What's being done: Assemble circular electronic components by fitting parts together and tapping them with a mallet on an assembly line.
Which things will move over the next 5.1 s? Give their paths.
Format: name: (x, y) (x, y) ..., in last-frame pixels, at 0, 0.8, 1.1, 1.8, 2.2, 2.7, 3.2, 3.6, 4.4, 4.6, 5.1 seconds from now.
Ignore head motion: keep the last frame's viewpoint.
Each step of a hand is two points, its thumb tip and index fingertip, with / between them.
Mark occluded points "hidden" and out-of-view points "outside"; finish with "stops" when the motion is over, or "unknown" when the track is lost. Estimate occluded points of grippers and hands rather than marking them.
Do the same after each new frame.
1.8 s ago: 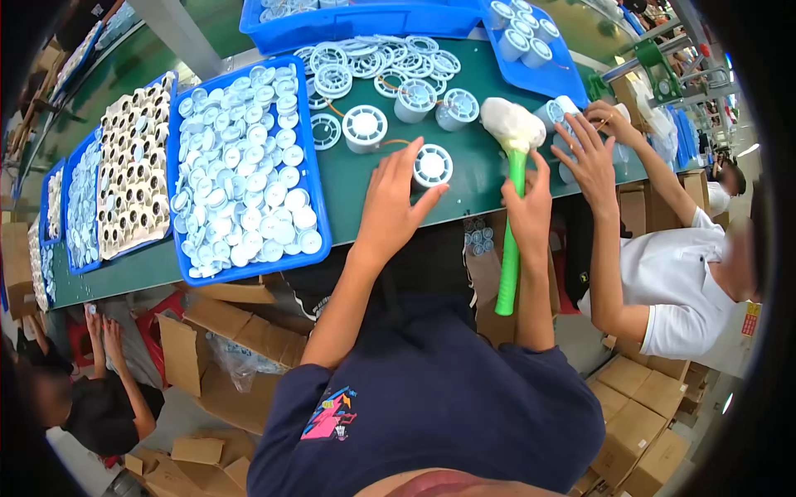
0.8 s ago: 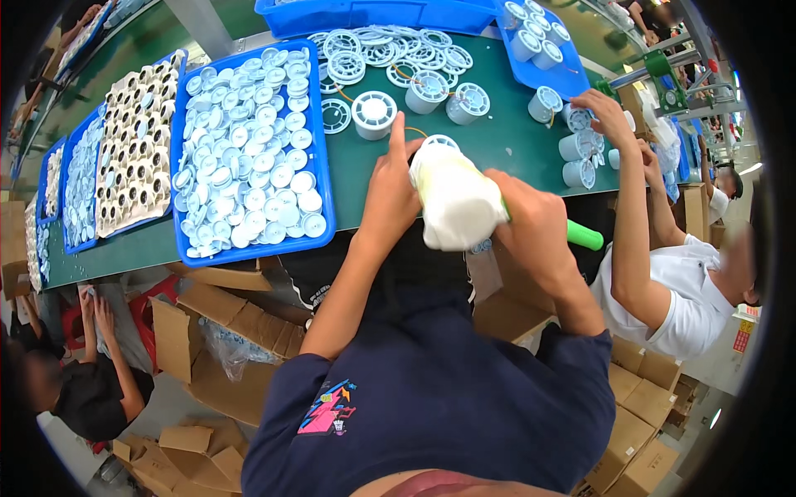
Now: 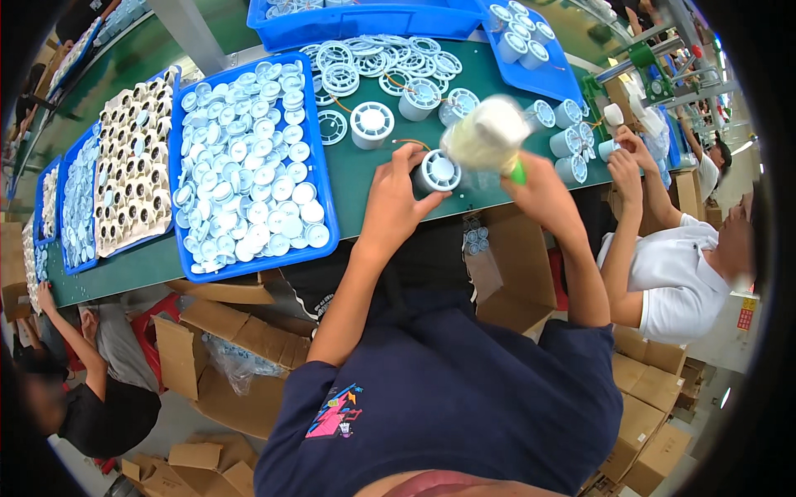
green-handled mallet with wrapped white head: (500, 152) (514, 148) (529, 140) stops
pale blue cylindrical housing with wire: (439, 171) (435, 167) (420, 165) (357, 149) stops
pale blue cylindrical housing with wire: (419, 98) (419, 98) (419, 98) (412, 113) (422, 120) (432, 133) (437, 147) stops
small pale blue disc cap: hidden hidden hidden hidden hidden hidden (400, 128) (444, 143) (435, 145) stops
pale blue slotted plastic ring: hidden hidden hidden hidden hidden hidden hidden hidden (410, 73) (439, 118) (438, 146)
left hand: (446, 196)/(418, 147) (463, 227)/(445, 189) (476, 214)/(472, 177) (436, 150)/(397, 106) (439, 148)/(414, 115) (444, 151)/(423, 121) (439, 162)/(430, 129) (447, 167)/(432, 127) (447, 169)/(423, 131) stops
right hand: (505, 178)/(499, 158) (504, 173)/(517, 151) (486, 121)/(484, 104) (410, 82)/(415, 85) (297, 142)/(278, 134) (290, 151)/(280, 146) (421, 131)/(407, 118) (454, 164)/(451, 150) (409, 95)/(409, 75) (432, 136)/(442, 100) (427, 163)/(439, 130)

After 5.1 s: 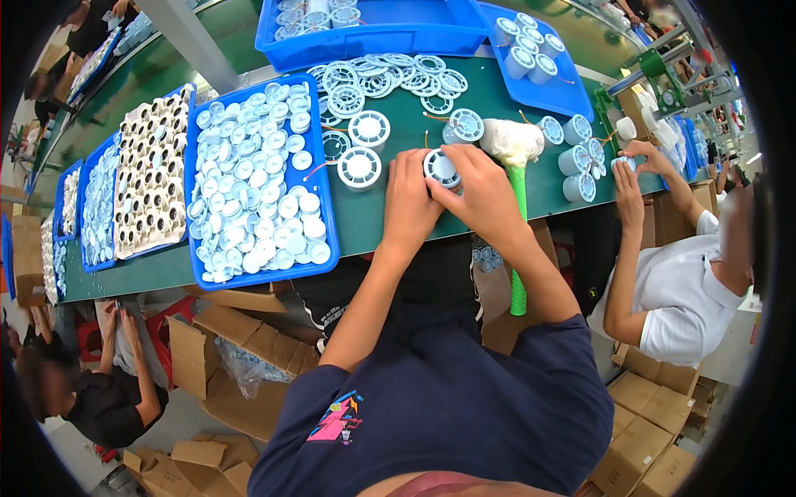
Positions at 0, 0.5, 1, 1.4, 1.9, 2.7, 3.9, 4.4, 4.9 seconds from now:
green-handled mallet with wrapped white head: (515, 168) (515, 168) (543, 185) (513, 156) (466, 152) (516, 208) (517, 167) stops
pale blue cylindrical housing with wire: (442, 170) (443, 170) (445, 170) (441, 171) (441, 175) (443, 173) (411, 146) (390, 136) (390, 136)
pale blue cylindrical housing with wire: (463, 128) (463, 128) (463, 128) (463, 128) (463, 128) (463, 128) (467, 133) (443, 167) (441, 159)
small pale blue disc cap: (442, 166) (443, 167) (446, 167) (442, 169) (443, 169) (445, 169) (411, 142) (390, 132) (390, 132)
pale blue slotted plastic ring: (442, 166) (443, 167) (446, 167) (442, 169) (443, 172) (445, 169) (411, 142) (390, 132) (390, 132)
left hand: (451, 185)/(431, 154) (458, 185)/(432, 149) (464, 190)/(436, 149) (458, 194)/(428, 144) (457, 194)/(421, 144) (455, 191)/(423, 143) (469, 202)/(446, 146) (455, 187)/(425, 136) (452, 193)/(445, 152)
right hand: (430, 184)/(443, 151) (473, 165)/(494, 141) (519, 198)/(531, 174) (518, 180)/(520, 152) (487, 168)/(484, 140) (507, 212)/(510, 190) (453, 134)/(457, 111) (457, 83)/(456, 71) (307, 161)/(303, 150)

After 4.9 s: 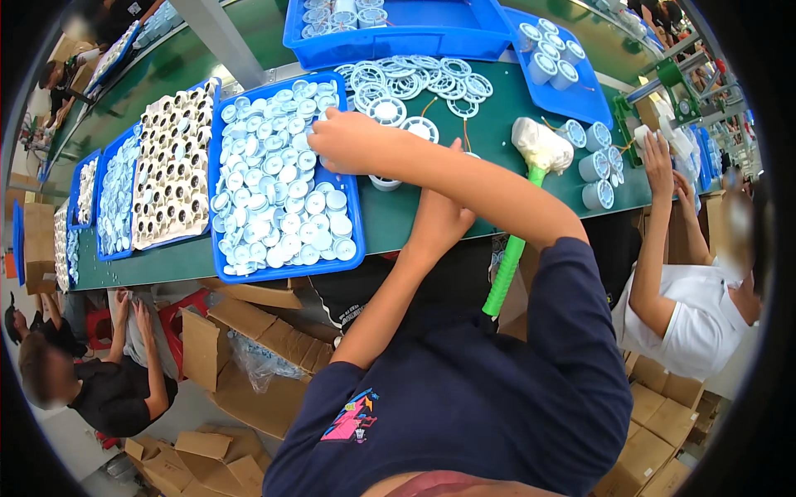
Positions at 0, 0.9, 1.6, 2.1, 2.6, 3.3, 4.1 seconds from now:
pale blue cylindrical housing with wire: (469, 162) (469, 173) (476, 177) (475, 182) (470, 182) (477, 183) (479, 181)
right hand: (331, 159)/(328, 148) (335, 194)/(322, 185) (488, 162)/(480, 153) (478, 165)/(468, 154) (465, 178)/(467, 151) (484, 181)/(485, 166) (485, 92)/(485, 81)

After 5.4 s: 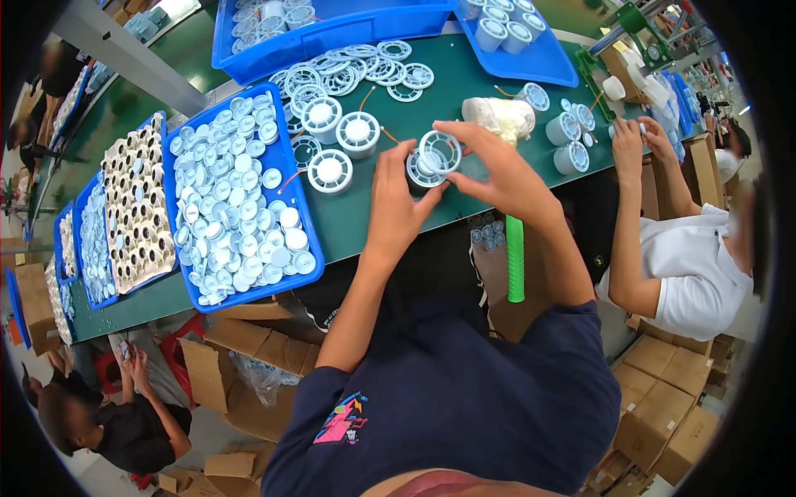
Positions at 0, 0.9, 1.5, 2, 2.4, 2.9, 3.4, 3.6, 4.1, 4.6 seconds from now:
green-handled mallet with wrapped white head: (504, 139) (504, 139) (504, 139) (521, 153) (498, 171) (487, 190) (506, 184) (509, 214) (485, 196) (471, 167)
pale blue cylindrical housing with wire: (425, 169) (427, 166) (425, 167) (444, 166) (428, 167) (423, 170) (429, 168) (428, 167) (428, 166) hidden
small pale blue disc cap: (428, 163) (427, 164) (424, 164) (445, 163) (428, 163) (423, 166) (430, 166) (429, 164) hidden hidden
pale blue slotted plastic ring: (439, 152) (427, 164) (424, 164) (445, 163) (428, 163) (423, 166) (430, 166) (429, 164) (429, 163) hidden
left hand: (442, 186)/(414, 141) (433, 191)/(405, 134) (436, 190)/(402, 134) (458, 187)/(435, 142) (443, 187)/(416, 142) (438, 188)/(404, 136) (443, 189)/(410, 144) (439, 188)/(404, 135) (446, 184)/(420, 149) (450, 189)/(412, 139)
right hand: (455, 178)/(439, 124) (443, 189)/(416, 137) (447, 187)/(416, 145) (512, 174)/(537, 146) (500, 188)/(487, 163) (489, 203)/(478, 188) (511, 196)/(505, 197) (495, 232)/(494, 205) (497, 217)/(493, 166) (478, 188)/(469, 143)

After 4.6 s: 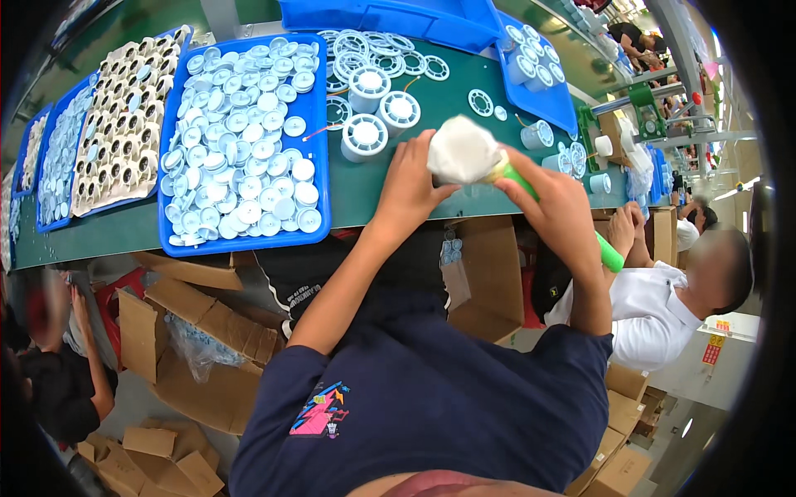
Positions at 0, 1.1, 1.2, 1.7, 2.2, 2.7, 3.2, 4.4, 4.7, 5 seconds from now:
green-handled mallet with wrapped white head: (495, 169) (512, 172) (510, 172) (520, 163) stops
pale blue cylindrical housing with wire: (364, 137) (364, 137) (364, 137) (364, 137) (369, 134) (394, 135) (526, 92) (522, 61) stops
pale blue cylindrical housing with wire: (399, 113) (399, 113) (399, 113) (399, 113) (392, 100) (420, 105) (538, 116) (545, 84) hidden hidden
pale blue cylindrical housing with wire: (368, 87) (368, 87) (368, 87) (368, 87) (368, 87) (368, 87) (368, 87) (362, 73) (516, 68) (532, 80)
left hand: (453, 187)/(437, 132) (448, 180)/(439, 132) (444, 174)/(433, 125) (423, 199)/(408, 157) (381, 191)/(347, 148) (387, 199)/(367, 159) (393, 201)/(392, 176) (390, 195)/(391, 179) (391, 197)/(393, 181) (392, 201)/(394, 187)
right hand: (496, 188)/(497, 149) (514, 191)/(524, 174) (512, 193)/(523, 176) (469, 183)/(504, 147) (356, 159)/(366, 107) (374, 155)/(394, 120) (519, 83)/(543, 78) (340, 103)/(343, 67) (488, 70)/(504, 56) (508, 84)/(520, 73)

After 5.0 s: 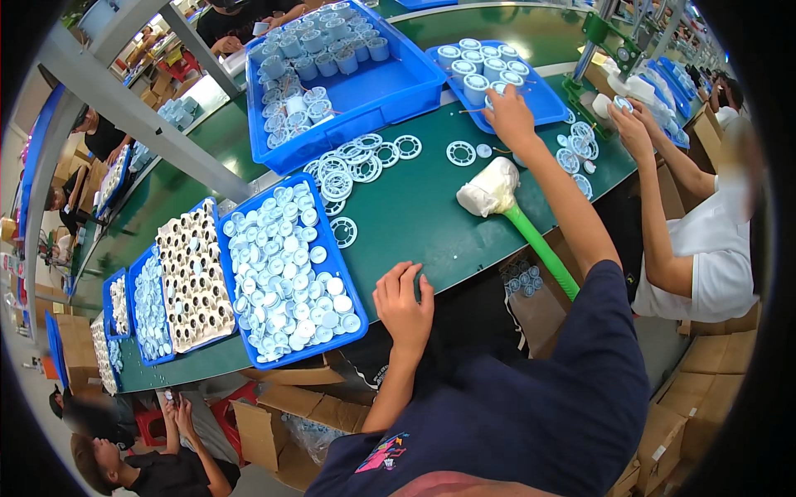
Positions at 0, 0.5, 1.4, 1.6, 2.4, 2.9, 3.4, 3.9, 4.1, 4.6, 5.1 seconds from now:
bunch of pale blue cylindrical housings: hidden hidden hidden hidden (296, 107) (297, 113) (332, 101) (339, 101) (334, 103) (350, 95) (357, 91)
left hand: (421, 279)/(416, 267) (423, 277)/(416, 265) (436, 277)/(429, 264) (437, 278)/(431, 265) (433, 273)/(427, 260) stops
right hand: (483, 112)/(487, 94) (382, 104)/(378, 93) (294, 112)/(299, 95) (298, 106)/(306, 88) (313, 108)/(305, 97) (321, 114)/(296, 120) (351, 96)/(329, 102) (358, 101)/(330, 89) (351, 101)/(323, 97) (367, 98)/(356, 92) (370, 95)/(353, 87)

